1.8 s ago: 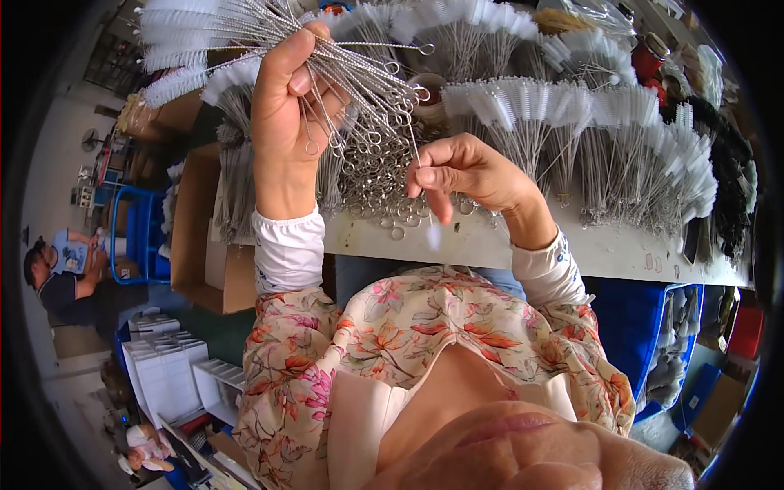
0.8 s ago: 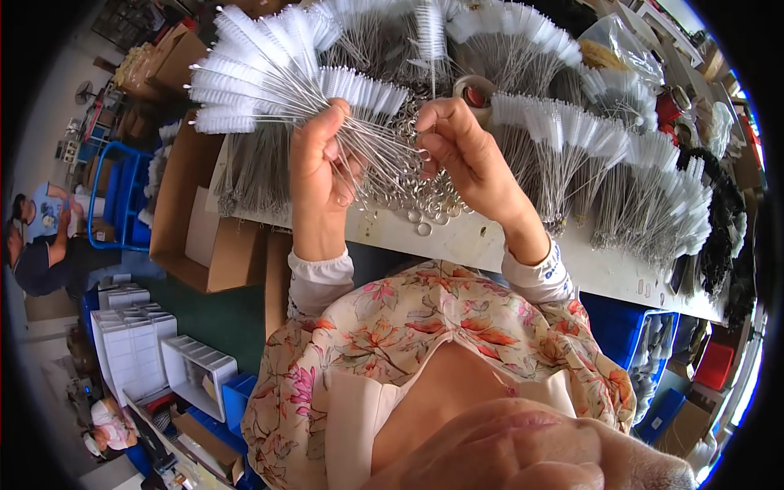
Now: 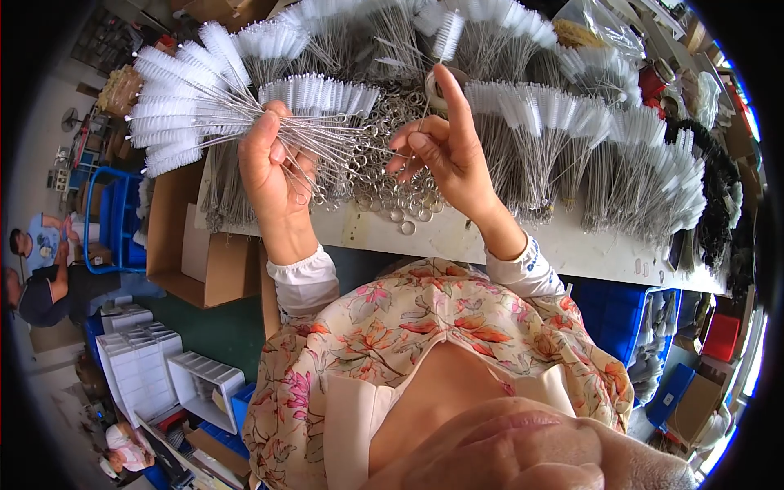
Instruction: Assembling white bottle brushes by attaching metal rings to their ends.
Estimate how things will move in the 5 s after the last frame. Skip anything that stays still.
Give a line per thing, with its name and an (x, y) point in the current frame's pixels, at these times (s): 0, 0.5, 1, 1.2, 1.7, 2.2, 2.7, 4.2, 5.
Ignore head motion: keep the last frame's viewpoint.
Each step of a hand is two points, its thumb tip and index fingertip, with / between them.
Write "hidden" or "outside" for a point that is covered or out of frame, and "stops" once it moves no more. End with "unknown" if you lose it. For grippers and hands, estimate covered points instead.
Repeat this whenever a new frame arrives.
large bunch of white bottle brushes: (239, 116) (222, 130) (287, 111) (373, 87) (440, 101) (480, 113) (443, 117) (485, 130) (655, 211)
white bottle brush: (439, 67) (611, 96) (440, 71) hidden hidden hidden hidden hidden hidden
left hand: (263, 114)/(277, 115) (223, 125)/(237, 123) (344, 120)/(346, 117) (422, 131)/(411, 123) (418, 118)/(435, 115) (384, 128)/(416, 118) (420, 121)/(423, 111) (443, 168)/(446, 194) (433, 146)/(448, 166)
right hand: (415, 138)/(442, 71) (572, 99)/(580, 56) (439, 116)/(422, 115) (428, 108)/(405, 94) (456, 112)/(430, 102) (464, 132)/(442, 133) (453, 159)/(432, 154) (464, 155)/(440, 149) (702, 250)/(696, 254)

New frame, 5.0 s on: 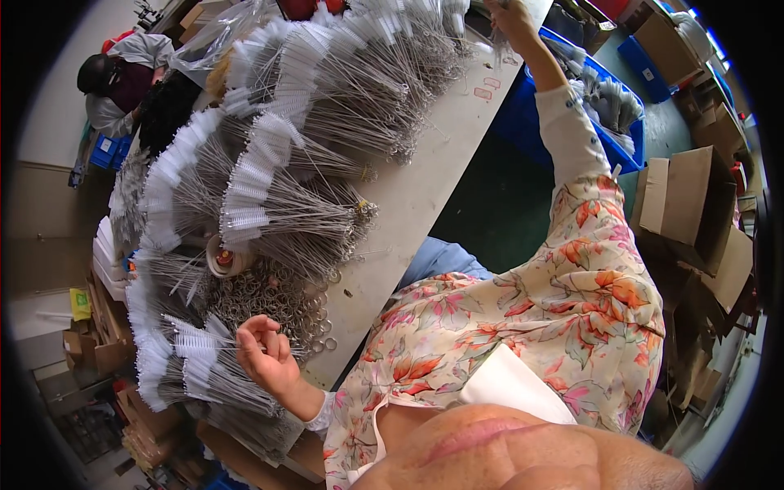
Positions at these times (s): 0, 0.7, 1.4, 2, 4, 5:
large bunch of white bottle brushes: (379, 82) (466, 9) (487, 22) (497, 13) (466, 11) hidden
few white bottle brushes: (208, 343) (198, 365) (201, 362) (204, 363) (192, 411) hidden
left hand: (237, 332)/(260, 317) (222, 351)/(240, 337) (221, 348)/(236, 334) (216, 364)/(233, 341) (205, 416)/(225, 403) (212, 430)/(229, 414)
right hand: outside/(485, 8) (451, 19)/(477, 10) (480, 29)/(488, 32) (491, 22)/(506, 32) outside outside

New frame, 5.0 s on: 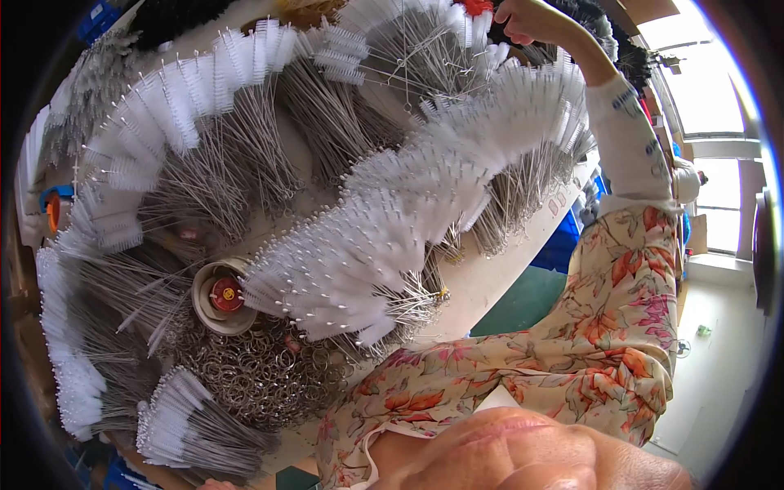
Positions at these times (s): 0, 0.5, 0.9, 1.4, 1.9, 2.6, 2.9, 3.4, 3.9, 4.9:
few white bottle brushes: hidden hidden (170, 488) (170, 485) (172, 484) outside outside outside (192, 455) (195, 452)
small bunch of white bottle brushes: hidden hidden hidden (478, 17) outside (324, 435) (277, 448) (237, 411) (234, 386) (239, 389)
left hand: outside outside/(216, 489) outside/(204, 467) (184, 479)/(196, 458) (181, 473)/(194, 456) (194, 489)/(156, 435) outside (258, 463)/(248, 458) (247, 422)/(243, 417) (253, 420)/(243, 418)
right hand: (511, 18)/(503, 19) (485, 61)/(474, 62) (471, 44)/(461, 40) outside outside (370, 458)/(303, 445) (297, 453)/(273, 468) (255, 423)/(221, 424) (243, 399)/(213, 401) (248, 400)/(212, 404)

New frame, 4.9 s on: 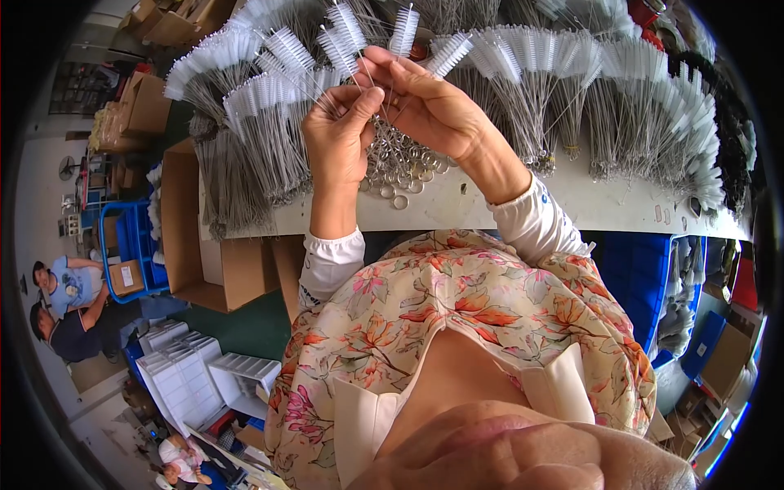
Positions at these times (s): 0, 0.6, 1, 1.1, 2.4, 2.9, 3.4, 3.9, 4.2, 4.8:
few white bottle brushes: (306, 73) (307, 79) (308, 78) (306, 78) (334, 84) (321, 86) (332, 78) (260, 104) (298, 104) (315, 98)
small bunch of white bottle brushes: (402, 55) (405, 59) (408, 60) (409, 61) (406, 68) (422, 53) (437, 51) (485, 53) (445, 59) (431, 62)
left hand: (377, 92)/(365, 94) (378, 97)/(366, 98) (380, 95)/(366, 98) (379, 96)/(364, 99) (398, 106)/(389, 102) (382, 98)/(378, 109) (394, 98)/(393, 105) (332, 97)/(335, 104) (380, 105)/(376, 107) (377, 106)/(380, 105)
right hand: (400, 63)/(370, 54) (404, 67)/(379, 57) (406, 68)/(380, 58) (407, 69)/(381, 58) (404, 73)/(368, 71) (416, 66)/(414, 45) (419, 71)/(415, 58) (459, 49)/(440, 52) (385, 84)/(376, 77) (399, 85)/(387, 85)

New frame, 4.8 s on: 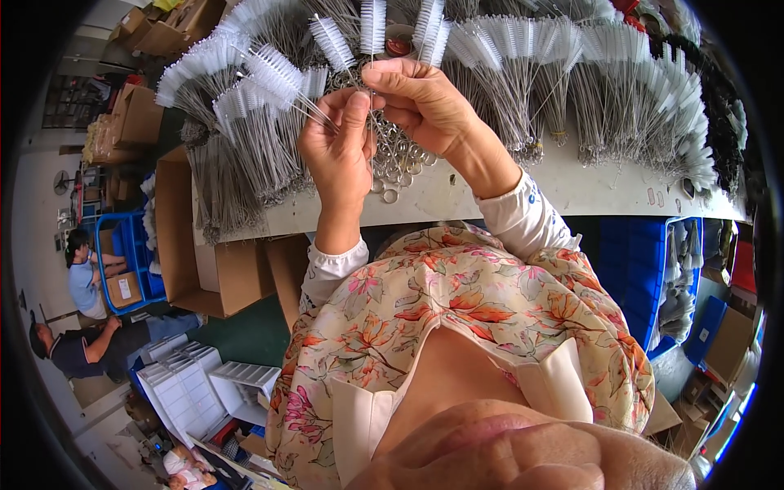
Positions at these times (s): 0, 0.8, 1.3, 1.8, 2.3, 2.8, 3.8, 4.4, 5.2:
few white bottle brushes: (300, 92) (314, 103) (231, 154) (237, 142) (206, 148) (181, 154) (190, 152) (194, 155) (199, 155)
small bunch of white bottle brushes: (410, 51) (551, 44) (708, 170) hidden hidden hidden hidden hidden hidden
left hand: (360, 97)/(363, 96) (357, 114)/(376, 122) (263, 149)/(291, 144) (244, 158)/(288, 155) (174, 204)/(213, 189) (190, 181)/(223, 176) (216, 163)/(241, 168) (204, 177)/(227, 160) (216, 167)/(236, 167)
right hand: (380, 75)/(370, 76) (528, 56)/(504, 79) (703, 153)/(700, 153) (726, 134)/(736, 131) (668, 52)/(661, 44) (629, 44)/(626, 42) outside outside outside

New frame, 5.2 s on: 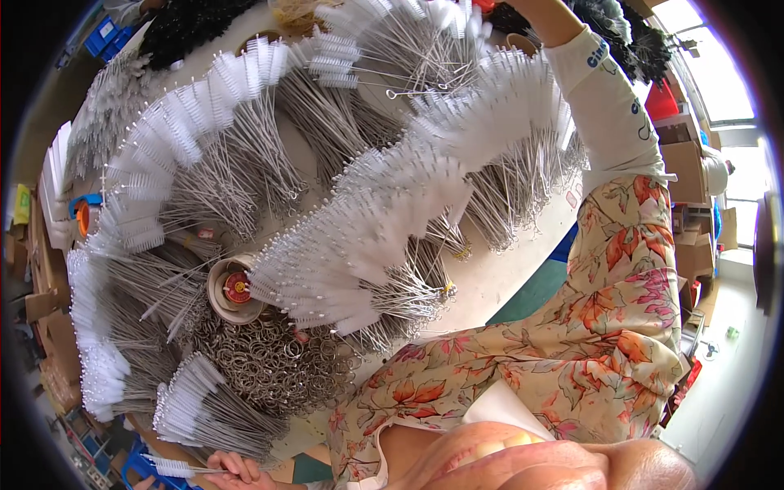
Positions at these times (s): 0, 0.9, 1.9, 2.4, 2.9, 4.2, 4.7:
few white bottle brushes: (190, 469) (189, 466) (195, 473) outside outside (236, 443) (237, 404)
few white wire-handled brushes: hidden hidden outside outside hidden (226, 426) (239, 387)
left hand: (205, 463)/(219, 457) (202, 455)/(223, 461) (213, 483)/(217, 462) outside/(237, 472) outside/(249, 481) (253, 449)/(265, 432) (262, 407)/(278, 394)
right hand: outside/(399, 1) (477, 40)/(482, 39) outside outside outside (247, 439)/(246, 433) (257, 404)/(256, 398)

